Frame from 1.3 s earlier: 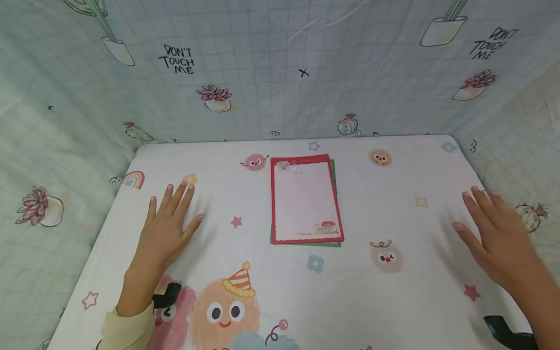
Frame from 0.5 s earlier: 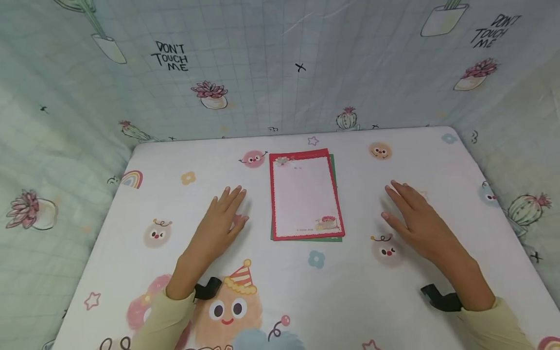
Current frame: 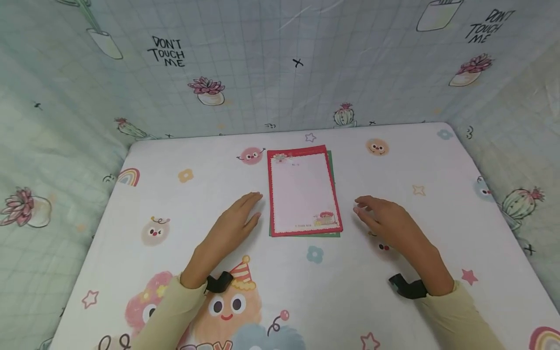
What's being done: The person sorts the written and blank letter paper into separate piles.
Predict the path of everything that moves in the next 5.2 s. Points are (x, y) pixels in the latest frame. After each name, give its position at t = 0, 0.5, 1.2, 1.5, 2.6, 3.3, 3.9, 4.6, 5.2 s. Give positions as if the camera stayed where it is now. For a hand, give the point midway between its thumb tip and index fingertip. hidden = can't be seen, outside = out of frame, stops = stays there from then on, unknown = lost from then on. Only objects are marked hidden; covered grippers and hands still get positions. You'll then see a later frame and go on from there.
red-bordered pink letter paper: (303, 192) (303, 192) (303, 192) (303, 190) (303, 191) (305, 186) (315, 183) (334, 186) (350, 189)
left hand: (258, 206) (257, 197) (262, 192) (268, 193) (270, 188) (271, 189) (281, 187) (299, 190) (317, 191)
right hand: (356, 208) (351, 200) (337, 196) (336, 195) (333, 193) (335, 186) (347, 186) (366, 190) (383, 192)

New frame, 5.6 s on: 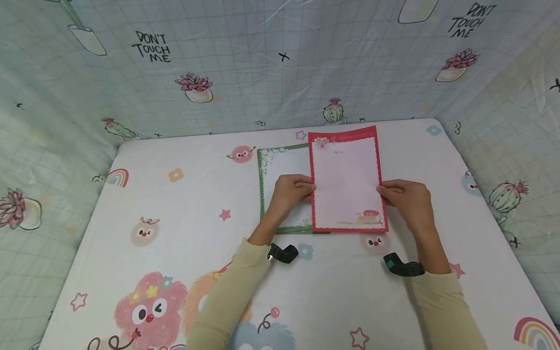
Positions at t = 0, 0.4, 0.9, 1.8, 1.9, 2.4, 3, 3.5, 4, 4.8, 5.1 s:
red-bordered pink letter paper: (347, 181) (348, 180) (358, 173) (368, 172) (370, 172) (375, 180) stops
left hand: (313, 184) (315, 183) (323, 178) (336, 177) (337, 177) (343, 185) (343, 188) (341, 184) (283, 169) (246, 185) (249, 188)
right hand: (380, 184) (382, 186) (391, 179) (399, 178) (400, 178) (407, 184) (406, 188) (406, 189) (369, 186) (325, 189) (323, 187)

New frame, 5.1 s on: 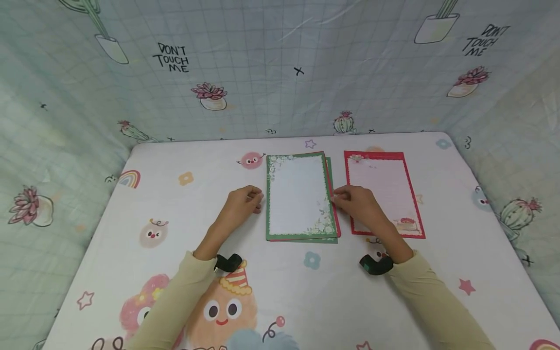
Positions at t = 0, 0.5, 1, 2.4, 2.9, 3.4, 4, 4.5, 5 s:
green-bordered white letter paper: (298, 195) (302, 197) (302, 196) (303, 190) (295, 188) (287, 189) (271, 190) (256, 192) (244, 192)
left hand: (260, 194) (269, 195) (272, 195) (272, 191) (262, 191) (254, 192) (238, 193) (223, 196) (212, 196)
right hand: (333, 196) (333, 199) (331, 199) (334, 194) (326, 193) (318, 192) (301, 191) (286, 194) (274, 194)

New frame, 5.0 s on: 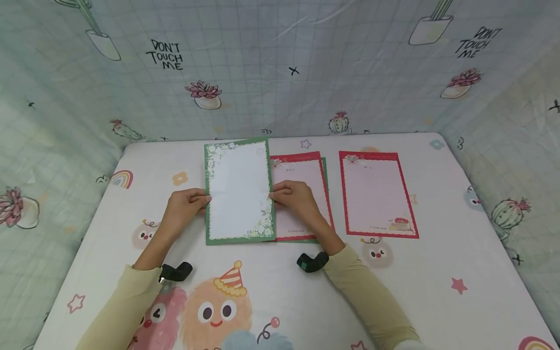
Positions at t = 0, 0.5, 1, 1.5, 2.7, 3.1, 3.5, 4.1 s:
green-bordered white letter paper: (239, 192) (231, 192) (222, 192) (220, 191) (211, 191) (210, 193) (211, 193) (212, 198)
left hand: (206, 195) (198, 197) (188, 196) (184, 196) stops
right hand: (269, 193) (261, 194) (254, 194) (252, 194) (241, 197) stops

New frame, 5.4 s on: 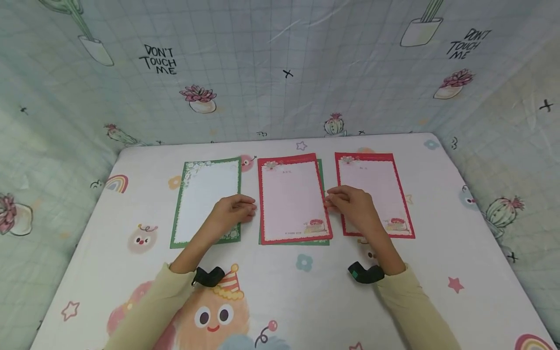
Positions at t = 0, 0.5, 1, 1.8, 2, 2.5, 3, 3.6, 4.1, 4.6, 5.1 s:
left hand: (251, 206) (254, 206) (256, 206) (256, 210) (257, 211) (262, 210) (258, 202) stops
right hand: (328, 195) (327, 207) (327, 205) (325, 202) (326, 202) (324, 205) (324, 203) (322, 201) (325, 201) (324, 199) (329, 202)

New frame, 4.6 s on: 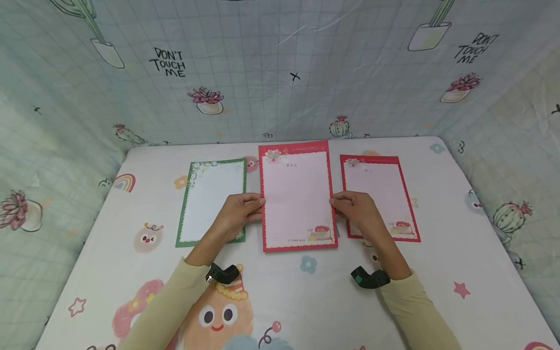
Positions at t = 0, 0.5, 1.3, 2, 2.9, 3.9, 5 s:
red-bordered pink letter paper: (297, 196) (302, 198) (321, 193) (348, 196) (363, 196) (376, 196) (379, 194)
left hand: (263, 201) (267, 201) (286, 198) (312, 202) (328, 201) (342, 197) (346, 186)
right hand: (329, 201) (334, 203) (354, 196) (382, 201) (399, 201) (411, 194) (412, 194)

